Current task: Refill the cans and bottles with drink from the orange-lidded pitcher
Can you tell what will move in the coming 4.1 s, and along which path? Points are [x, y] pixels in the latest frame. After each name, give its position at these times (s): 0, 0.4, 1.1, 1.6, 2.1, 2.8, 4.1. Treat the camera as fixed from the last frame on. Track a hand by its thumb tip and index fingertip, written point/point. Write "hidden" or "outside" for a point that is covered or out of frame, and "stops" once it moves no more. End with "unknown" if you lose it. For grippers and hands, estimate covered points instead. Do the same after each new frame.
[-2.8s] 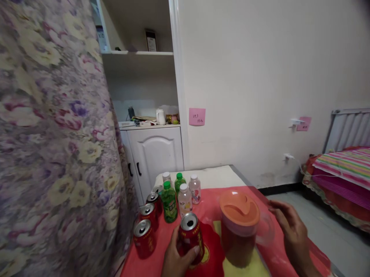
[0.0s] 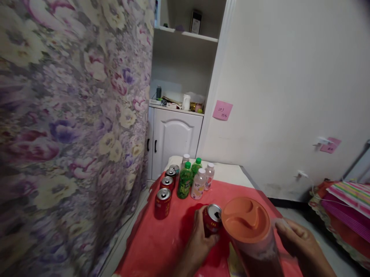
right hand: [275, 221]/[289, 243] [274, 221]/[287, 241] [272, 219]/[288, 239] [275, 218]/[291, 238] [275, 216]/[286, 237] [275, 216]/[289, 236] [276, 214]/[293, 233]

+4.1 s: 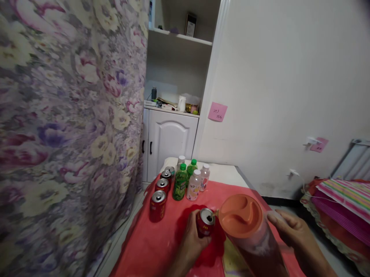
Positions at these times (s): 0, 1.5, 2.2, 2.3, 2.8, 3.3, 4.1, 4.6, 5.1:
orange-lidded pitcher: [251, 239] [252, 241] [251, 241] [251, 241] [251, 241] [245, 242] [251, 228] [245, 215] [247, 216]
right hand: [267, 213]/[283, 230] [267, 215]/[283, 232] [266, 215]/[280, 231] [266, 215]/[279, 231] [264, 215]/[274, 231] [263, 219]/[281, 237] [282, 215]/[284, 229] [272, 209]/[271, 220] [273, 212]/[271, 223]

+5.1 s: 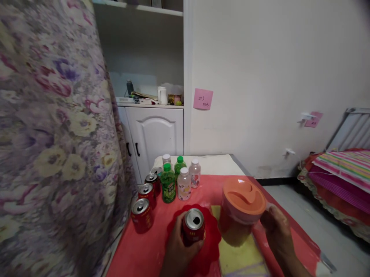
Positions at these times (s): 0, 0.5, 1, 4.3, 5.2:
red drink can: [193, 228] [196, 227] [199, 228] [250, 175] [250, 175]
left hand: [200, 241]/[191, 215] [204, 245]/[195, 217] [205, 251]/[196, 218] [189, 222]/[186, 216] [146, 216]/[132, 208]
right hand: [269, 207]/[267, 218] [268, 215]/[265, 210] [230, 273]/[231, 249] [255, 184]/[256, 182] [267, 198]/[265, 195]

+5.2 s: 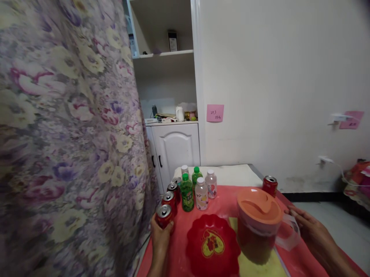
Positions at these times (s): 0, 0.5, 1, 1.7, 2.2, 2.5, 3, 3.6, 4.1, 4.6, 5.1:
red drink can: [165, 218] [173, 220] [198, 229] [212, 232] [215, 238] [214, 240] [215, 245] [213, 246] [212, 246] [215, 245] [208, 236]
left hand: [170, 218]/[159, 211] [179, 221]/[167, 213] [207, 235]/[194, 218] [213, 241]/[202, 223] [206, 241]/[205, 223] [200, 232]/[203, 238] [204, 234]/[203, 248] [203, 233]/[202, 248] [201, 234]/[204, 233] [225, 266]/[213, 224] [218, 252]/[208, 220]
right hand: [290, 211]/[289, 208] [326, 214]/[325, 210] unknown

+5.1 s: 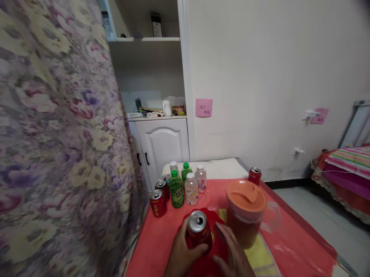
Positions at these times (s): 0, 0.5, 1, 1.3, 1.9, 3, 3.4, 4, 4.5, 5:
orange-lidded pitcher: [245, 215] [245, 215] [245, 213] [245, 214] hidden [243, 262] [242, 260] [240, 263] [242, 260] [244, 258]
red drink can: [198, 232] [198, 228] [198, 228] [198, 228] [199, 228] [204, 237] stops
left hand: [209, 247]/[198, 216] [205, 240]/[196, 215] [205, 237]/[197, 214] [205, 240]/[196, 214] [207, 242]/[198, 215] [210, 258]/[206, 222] [211, 258]/[206, 223] [210, 256]/[204, 222] stops
right hand: [216, 254]/[216, 227] [282, 225]/[275, 215] [271, 204]/[269, 216] [271, 202]/[270, 218] unknown

